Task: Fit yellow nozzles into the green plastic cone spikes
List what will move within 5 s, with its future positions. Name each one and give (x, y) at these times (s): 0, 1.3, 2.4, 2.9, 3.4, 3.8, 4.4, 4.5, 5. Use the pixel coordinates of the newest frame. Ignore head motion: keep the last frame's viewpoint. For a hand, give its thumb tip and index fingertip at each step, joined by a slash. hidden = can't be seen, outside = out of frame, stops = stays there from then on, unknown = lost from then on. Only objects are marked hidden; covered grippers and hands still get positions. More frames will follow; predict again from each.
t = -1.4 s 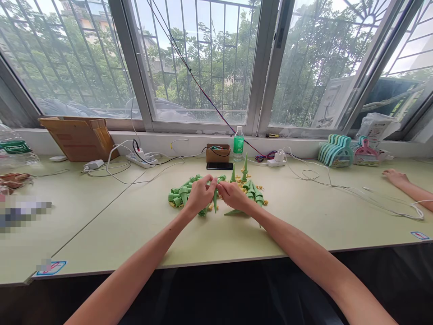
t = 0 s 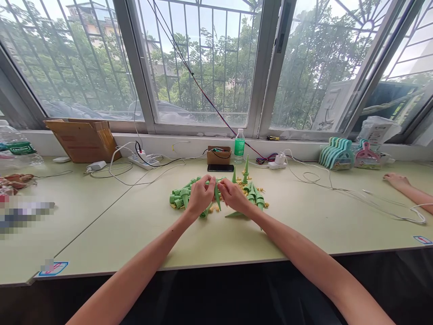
right hand: (219, 185)/(220, 192) (221, 184)/(226, 198) stops

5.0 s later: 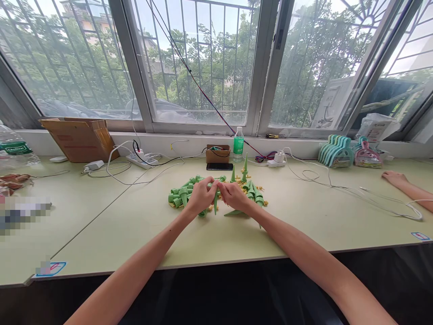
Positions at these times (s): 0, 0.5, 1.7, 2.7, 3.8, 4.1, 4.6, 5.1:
right hand: (218, 184)/(224, 199) (218, 184)/(224, 200) (218, 185)/(224, 200) (218, 183)/(225, 200) (221, 179)/(227, 197) (221, 179)/(224, 189) (220, 181)/(219, 180) (219, 183)/(218, 184)

